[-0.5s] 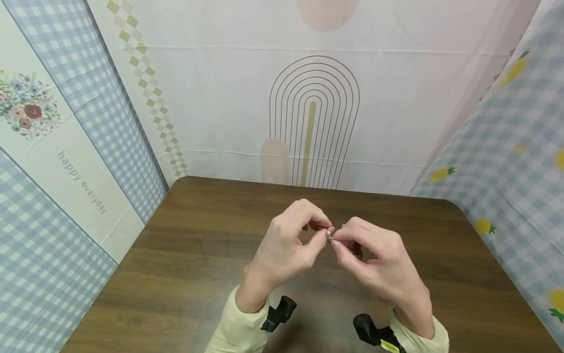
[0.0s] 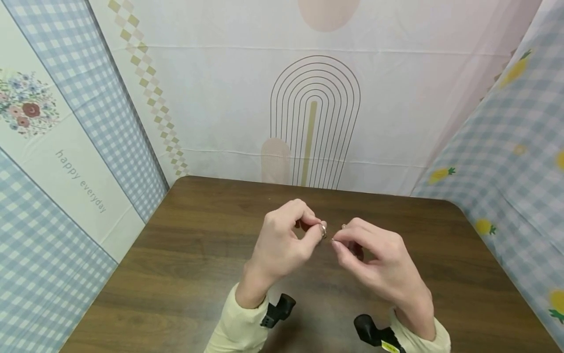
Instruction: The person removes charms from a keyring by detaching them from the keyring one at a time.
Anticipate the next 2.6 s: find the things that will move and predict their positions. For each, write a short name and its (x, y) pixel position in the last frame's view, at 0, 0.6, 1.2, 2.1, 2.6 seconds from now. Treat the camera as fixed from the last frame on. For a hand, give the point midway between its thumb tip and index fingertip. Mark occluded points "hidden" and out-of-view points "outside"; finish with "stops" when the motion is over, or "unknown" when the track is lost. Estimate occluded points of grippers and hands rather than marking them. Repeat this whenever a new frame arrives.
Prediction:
metal keyring with key: (323, 229) (312, 221) (304, 233) (270, 233) (256, 240)
small dark and beige charm: (354, 248) (364, 236) (353, 235) (347, 228) (350, 243)
left hand: (321, 228) (314, 217) (305, 226) (277, 230) (266, 231)
right hand: (338, 246) (346, 237) (339, 235) (345, 238) (340, 236)

